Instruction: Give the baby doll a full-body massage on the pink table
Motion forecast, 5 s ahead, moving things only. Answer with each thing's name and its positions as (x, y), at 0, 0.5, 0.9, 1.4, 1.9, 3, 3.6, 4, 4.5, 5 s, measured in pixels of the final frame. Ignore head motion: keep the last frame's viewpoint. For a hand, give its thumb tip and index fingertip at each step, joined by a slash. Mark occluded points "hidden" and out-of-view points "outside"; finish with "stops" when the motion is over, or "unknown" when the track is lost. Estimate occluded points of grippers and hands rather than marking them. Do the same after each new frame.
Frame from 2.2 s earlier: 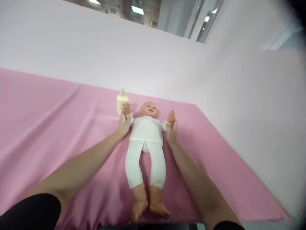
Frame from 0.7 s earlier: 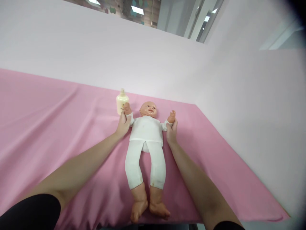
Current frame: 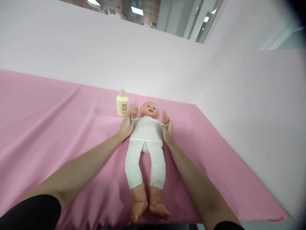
left hand: (135, 118)/(135, 111) (133, 119)/(128, 108) (133, 119)/(131, 109) (134, 119)/(135, 115) unknown
right hand: (163, 124)/(167, 115) (165, 123)/(173, 116) (166, 124)/(171, 115) (165, 124)/(165, 117) (163, 124)/(173, 116) (163, 125)/(164, 119) (158, 127)/(166, 117) (160, 117)/(167, 109) (157, 112)/(158, 110) (159, 137)/(156, 128)

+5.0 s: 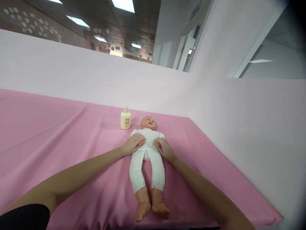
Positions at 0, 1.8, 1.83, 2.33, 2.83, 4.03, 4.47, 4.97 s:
left hand: (142, 142)/(145, 138) (141, 131)/(144, 124) (141, 128)/(143, 121) (137, 122)/(138, 122) (141, 138)/(144, 132) (138, 122)/(138, 123) (139, 143)/(143, 138) (138, 122)/(137, 126)

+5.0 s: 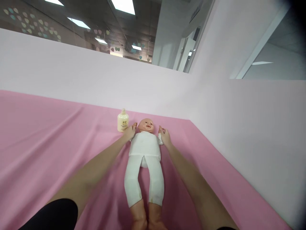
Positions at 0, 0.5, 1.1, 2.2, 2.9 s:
left hand: (136, 125)/(134, 129) (136, 128)/(137, 126) (138, 135)/(140, 130) (139, 142)/(142, 136) (136, 124)/(135, 126)
right hand: (161, 128)/(161, 129) (160, 133)/(161, 128) (157, 139)/(157, 132) (157, 150)/(154, 142) (162, 127)/(161, 128)

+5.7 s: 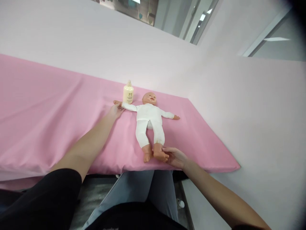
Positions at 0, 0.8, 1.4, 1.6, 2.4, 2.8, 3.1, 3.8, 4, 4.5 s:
left hand: (120, 103)/(121, 102) (135, 106)/(133, 100) (140, 108)/(141, 103) (126, 101)/(125, 98) (142, 112)/(145, 108) (138, 107)/(137, 101) (127, 101)/(124, 99) (141, 110)/(141, 104) (143, 113)/(145, 109) (137, 106)/(134, 101)
right hand: (162, 149)/(160, 150) (164, 116)/(160, 122) (164, 123)/(157, 127) unknown

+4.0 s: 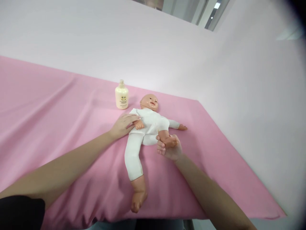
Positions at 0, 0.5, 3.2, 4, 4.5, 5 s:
left hand: (137, 125)/(140, 120) (129, 115)/(125, 108) (132, 120)/(133, 112) (137, 126)/(142, 123) (122, 109)/(118, 104) (132, 118)/(130, 110)
right hand: (170, 135)/(160, 138) (170, 145)/(157, 148) unknown

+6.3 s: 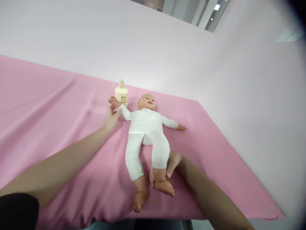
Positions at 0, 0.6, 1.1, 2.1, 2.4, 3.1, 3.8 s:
left hand: (121, 109)/(118, 106) (136, 123)/(140, 120) (131, 117)/(130, 110) (133, 119)/(133, 112) (136, 123)/(141, 118) (136, 123)/(141, 119) (134, 121)/(136, 113)

